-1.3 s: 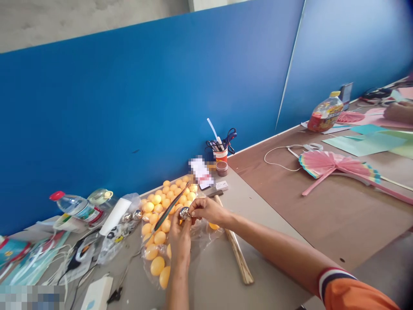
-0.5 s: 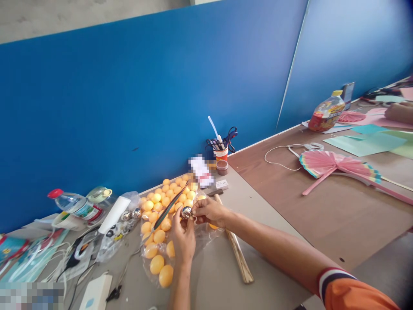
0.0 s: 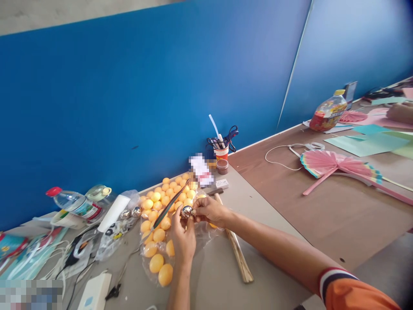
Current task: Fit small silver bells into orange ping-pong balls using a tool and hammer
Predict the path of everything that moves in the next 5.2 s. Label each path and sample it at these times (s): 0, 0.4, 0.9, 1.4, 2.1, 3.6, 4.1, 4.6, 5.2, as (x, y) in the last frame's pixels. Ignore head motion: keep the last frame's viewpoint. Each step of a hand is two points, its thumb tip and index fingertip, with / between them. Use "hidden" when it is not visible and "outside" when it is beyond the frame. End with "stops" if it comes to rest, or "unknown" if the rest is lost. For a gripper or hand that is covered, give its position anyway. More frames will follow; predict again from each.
ping-pong ball covered with silver studs: (187, 213) (186, 212) (188, 211) (182, 211) (174, 213) (178, 211) (180, 212) (184, 212) (185, 212)
left hand: (189, 214)/(183, 204) (190, 213)/(183, 205) (192, 212)/(185, 205) (186, 212)/(181, 204) (178, 212)/(174, 209) (182, 211)/(177, 207) (185, 211)/(181, 207) (189, 212)/(184, 204) (189, 213)/(184, 204)
right hand: (188, 214)/(195, 212) (190, 214)/(194, 212) (191, 212)/(195, 211) (199, 221)/(196, 219) (198, 229)/(194, 228) (197, 208)/(199, 214) (191, 210)/(193, 209) stops

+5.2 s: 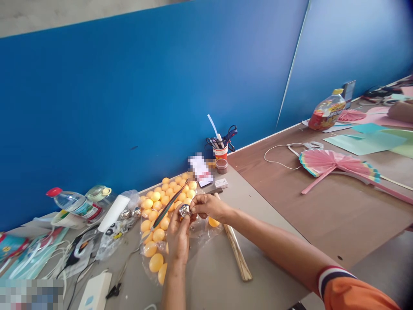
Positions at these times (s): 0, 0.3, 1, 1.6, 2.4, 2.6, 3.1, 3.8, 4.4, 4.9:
right hand: (192, 212)/(192, 210) (192, 212)/(194, 211) (195, 212)/(195, 210) (193, 206)/(196, 206) (201, 215)/(195, 219) (200, 209)/(196, 210) (192, 208)/(193, 205) (193, 210)/(192, 208) stops

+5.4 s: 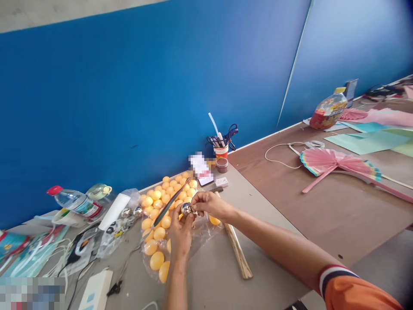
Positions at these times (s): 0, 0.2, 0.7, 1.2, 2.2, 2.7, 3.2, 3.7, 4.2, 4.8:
ping-pong ball covered with silver studs: (187, 209) (187, 209) (186, 210) (186, 209) (188, 209) (188, 209) (189, 209) (189, 209) (185, 208) (178, 208)
left hand: (193, 210)/(185, 202) (193, 210)/(184, 202) (191, 210)/(183, 202) (190, 210)/(183, 201) (191, 211)/(184, 202) (191, 211)/(184, 202) (193, 211)/(185, 203) (193, 210)/(186, 202) (187, 209)/(182, 202) (181, 209)/(174, 202)
right hand: (193, 209)/(193, 207) (193, 210)/(192, 209) (193, 212)/(192, 209) (193, 213)/(191, 212) (192, 213)/(195, 210) (194, 214)/(195, 211) (193, 213)/(194, 207) (192, 211)/(195, 206) (201, 213)/(197, 210) (198, 231)/(194, 228)

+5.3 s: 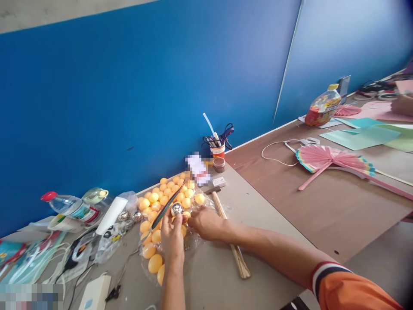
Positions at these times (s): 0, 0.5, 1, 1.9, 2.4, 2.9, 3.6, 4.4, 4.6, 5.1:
ping-pong ball covered with silver studs: (177, 210) (179, 210) (181, 210) (184, 210) stops
left hand: (179, 209)/(173, 204) (183, 209)/(177, 203) (186, 209)/(179, 202) (190, 210)/(181, 202) (192, 211)/(183, 204) (191, 213)/(183, 205) (191, 213)/(184, 207) (190, 211)/(183, 203) (192, 213)/(185, 202) (185, 209)/(183, 201)
right hand: (197, 226)/(193, 227) (192, 205)/(192, 208) (188, 204)/(192, 204) (190, 212)/(189, 211) (192, 213)/(192, 212) (192, 215)/(193, 213) (191, 213)/(195, 212) (183, 209)/(189, 207) (186, 213)/(190, 209) (192, 215)/(180, 210)

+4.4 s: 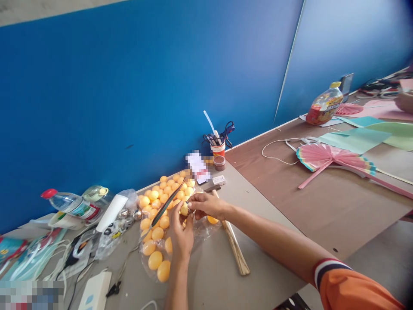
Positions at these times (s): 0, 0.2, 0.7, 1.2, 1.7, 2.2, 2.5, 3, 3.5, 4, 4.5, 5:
ping-pong ball covered with silver studs: (186, 209) (187, 209) (184, 210) (183, 210) (184, 208) (173, 212) (169, 213) (172, 212) (175, 212) (176, 212) stops
left hand: (190, 210)/(183, 201) (192, 211)/(185, 201) (185, 208)/(183, 199) (186, 210)/(178, 198) (188, 211)/(181, 205) (175, 210)/(167, 206) (169, 209)/(161, 207) (173, 209)/(165, 206) (175, 209)/(168, 205) (177, 208)/(170, 205) stops
right hand: (183, 207)/(189, 205) (186, 212)/(190, 207) (192, 214)/(180, 208) (192, 212)/(181, 206) (187, 213)/(183, 206) (190, 207)/(186, 204) (192, 238)/(191, 234) (191, 242)/(189, 242) (197, 237)/(193, 234) (201, 235)/(197, 235) (202, 235)/(197, 235) (199, 223)/(196, 224)

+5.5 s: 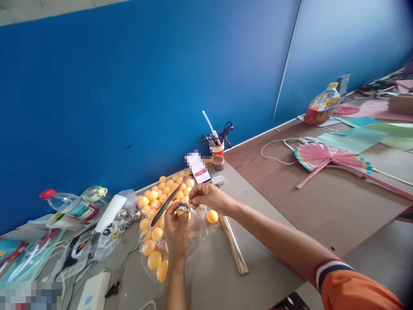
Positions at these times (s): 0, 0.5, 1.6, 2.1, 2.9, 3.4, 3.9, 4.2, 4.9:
left hand: (186, 209)/(178, 203) (191, 210)/(183, 203) (191, 214)/(187, 203) stops
right hand: (190, 203)/(190, 199) (190, 208)/(191, 209) (191, 209)/(191, 208) stops

